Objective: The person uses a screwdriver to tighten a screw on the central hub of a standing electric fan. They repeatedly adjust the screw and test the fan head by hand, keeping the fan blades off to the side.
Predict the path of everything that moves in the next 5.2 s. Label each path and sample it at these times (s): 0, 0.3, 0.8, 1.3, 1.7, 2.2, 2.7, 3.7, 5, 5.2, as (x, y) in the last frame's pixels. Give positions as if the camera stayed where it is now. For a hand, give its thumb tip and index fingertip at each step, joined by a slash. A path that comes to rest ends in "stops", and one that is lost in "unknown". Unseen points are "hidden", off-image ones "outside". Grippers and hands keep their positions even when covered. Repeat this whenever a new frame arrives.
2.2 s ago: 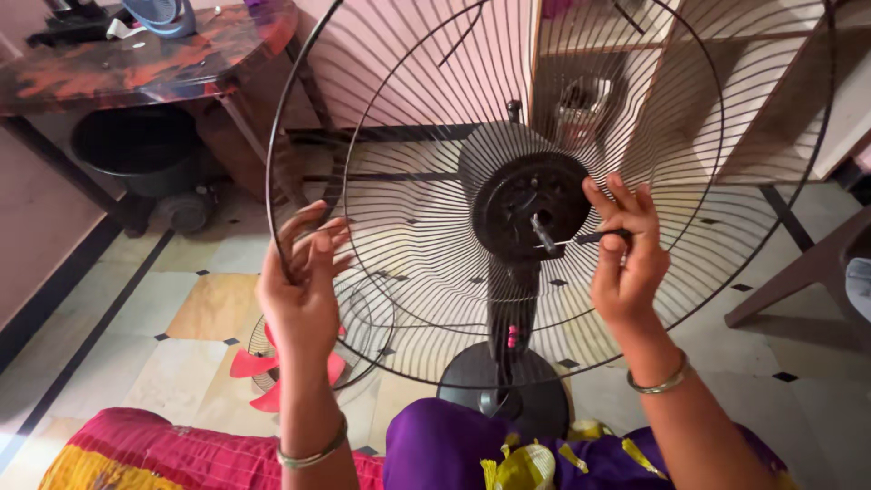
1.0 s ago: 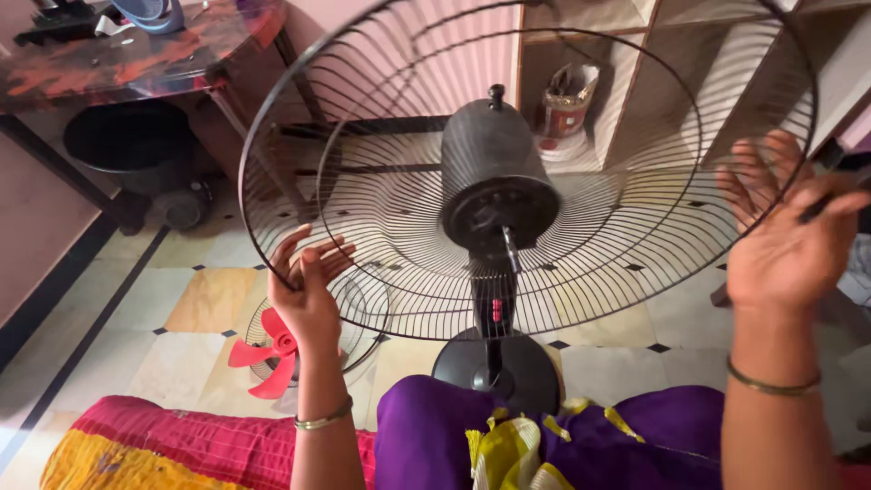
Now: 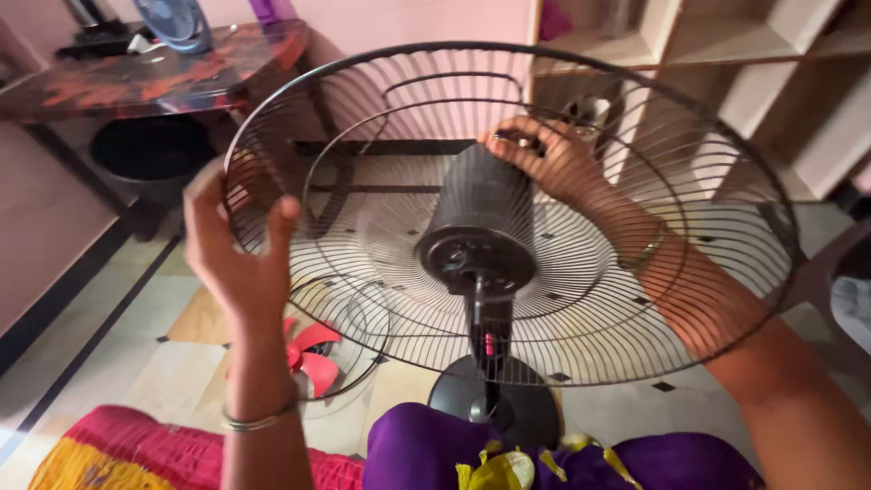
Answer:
black standing fan with wire grille: (476, 259) (486, 267) (478, 252) (486, 255) (487, 240) (476, 233) (480, 247) (502, 241) (501, 235) (501, 233)
small black-handled screwdriver: (514, 137) (524, 152) (521, 145) (519, 145) (526, 145) (543, 179) (569, 228) (544, 214) (517, 219) (514, 218)
left hand: (301, 192)/(241, 167) (410, 100)/(369, 86) (360, 119)/(356, 115) (468, 345)/(457, 246) (512, 266)/(477, 232) (508, 251)/(467, 237) (507, 268)/(476, 245) (508, 318)/(495, 281) (506, 328)/(484, 273) (494, 323)/(483, 272)
right hand: (497, 156)/(499, 141) (504, 162)/(502, 145) (502, 165)/(504, 148) (503, 154)/(505, 142) (510, 152)/(507, 146) (731, 227)/(710, 214) (598, 233)/(588, 219) (554, 213)/(573, 207) (528, 221)/(542, 210) (524, 220)/(538, 209)

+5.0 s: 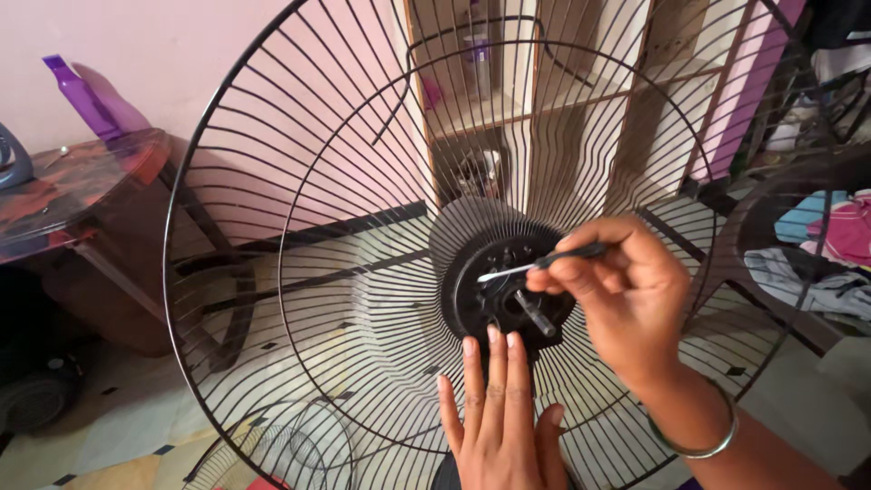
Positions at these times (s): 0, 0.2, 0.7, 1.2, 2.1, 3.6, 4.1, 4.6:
small black-handled screwdriver: (544, 261) (541, 261) (548, 257) (574, 253) (571, 271) (565, 262) (560, 276) (547, 271)
left hand: (556, 401)/(506, 340) (540, 399)/(506, 340) (529, 395)/(504, 335) (524, 398)/(509, 335) stops
right hand: (563, 259)/(571, 242) (557, 259)/(567, 242) (564, 258)/(575, 242) (582, 258)/(597, 250) (572, 272)/(590, 258) (568, 263)/(566, 251) (586, 289)/(581, 266) (583, 292)/(564, 267)

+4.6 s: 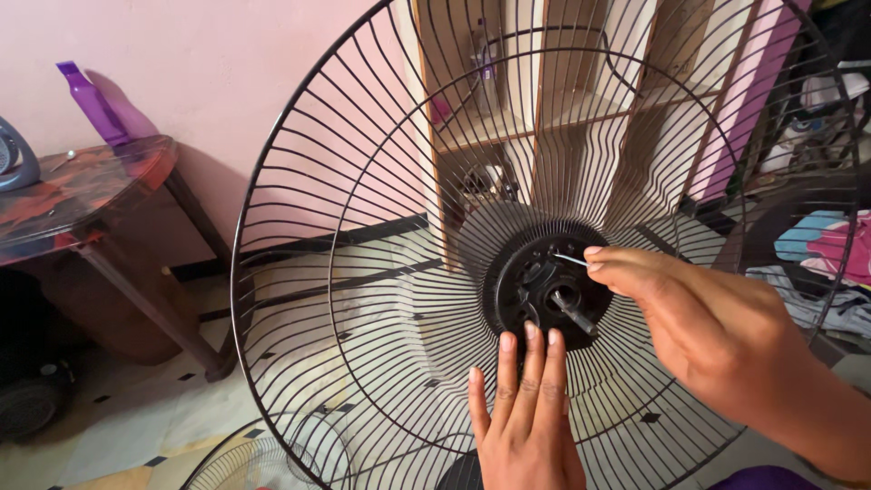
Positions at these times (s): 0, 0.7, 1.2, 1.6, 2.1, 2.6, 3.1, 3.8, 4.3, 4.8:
right hand: (626, 286)/(609, 260) (637, 308)/(605, 287) (627, 294)/(605, 268) (589, 278)/(619, 267) (595, 258)/(644, 276) (585, 274)/(615, 267) (606, 276)/(620, 269) (603, 287)/(614, 263) (616, 260)/(654, 272) (619, 271)/(674, 286)

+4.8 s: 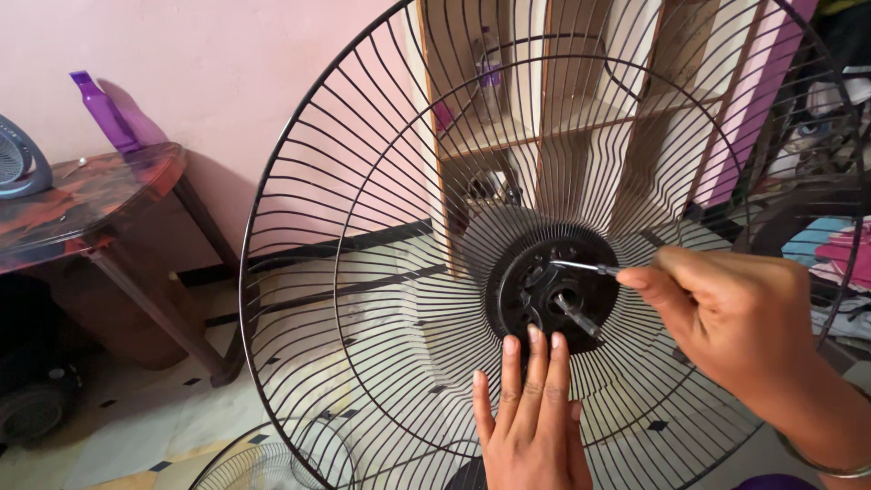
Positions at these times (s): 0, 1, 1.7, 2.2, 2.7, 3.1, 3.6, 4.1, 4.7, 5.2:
black standing fan with wire grille: (553, 291) (550, 310) (545, 305) (544, 300) (552, 299) stops
small black-handled screwdriver: (606, 271) (608, 281) (619, 315) (603, 345) (615, 338) (608, 337) (607, 336) (634, 301) (613, 280) (599, 275)
left hand: (568, 402)/(551, 340) (566, 406)/(535, 363) (565, 395)/(538, 350) (586, 394)/(537, 351) (590, 386)/(546, 344) (586, 386)/(546, 345) (586, 388)/(547, 342) (575, 387)/(550, 340) stops
right hand: (621, 274)/(677, 288) (623, 294)/(632, 260) (648, 312)/(641, 289) (633, 326)/(612, 316) (641, 324)/(621, 313) (639, 325)/(616, 317) (640, 321)/(617, 312) (681, 289)/(671, 272) (644, 301)/(639, 268) (625, 292)/(621, 262)

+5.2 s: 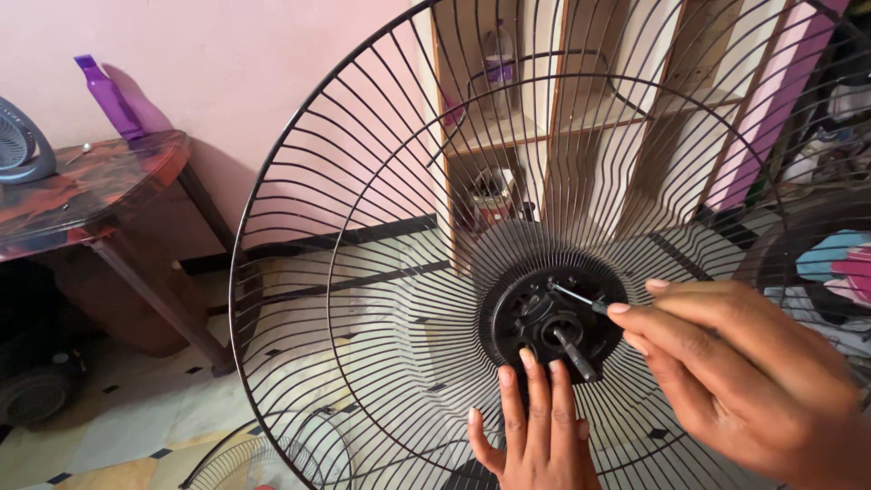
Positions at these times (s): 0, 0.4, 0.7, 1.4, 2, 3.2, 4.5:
small black-handled screwdriver: (603, 309) (598, 311) (585, 312) (595, 316) (596, 311) stops
left hand: (572, 413)/(548, 365) (571, 411)/(549, 364) (574, 412)/(549, 363) (582, 414)/(552, 362) (577, 411)/(550, 361) (592, 413)/(551, 360) (593, 416)/(553, 359)
right hand: (630, 328)/(627, 299) (615, 339)/(619, 301) (600, 355)/(602, 321) (600, 344)/(616, 319) (632, 354)/(626, 308) (624, 351)/(622, 314) (606, 336)/(605, 296)

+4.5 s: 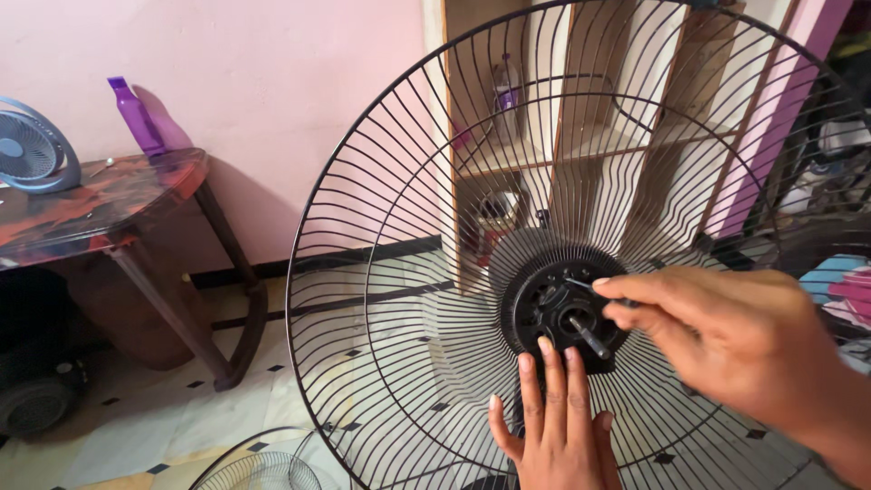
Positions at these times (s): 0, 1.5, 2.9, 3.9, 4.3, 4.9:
black standing fan with wire grille: (566, 309) (598, 322) (592, 314) (585, 330) (573, 319) (591, 321)
small black-handled screwdriver: (607, 295) (632, 309) hidden (663, 298) (624, 304) hidden
left hand: (602, 411)/(564, 354) (598, 305)/(602, 279) (575, 297)/(580, 288) (590, 368)/(586, 341) (618, 420)/(584, 359) (596, 313)/(621, 262)
right hand: (615, 322)/(614, 286) (599, 312)/(649, 313) (621, 308)/(624, 297) (659, 300)/(677, 276) (623, 323)/(647, 297) (609, 313)/(629, 293)

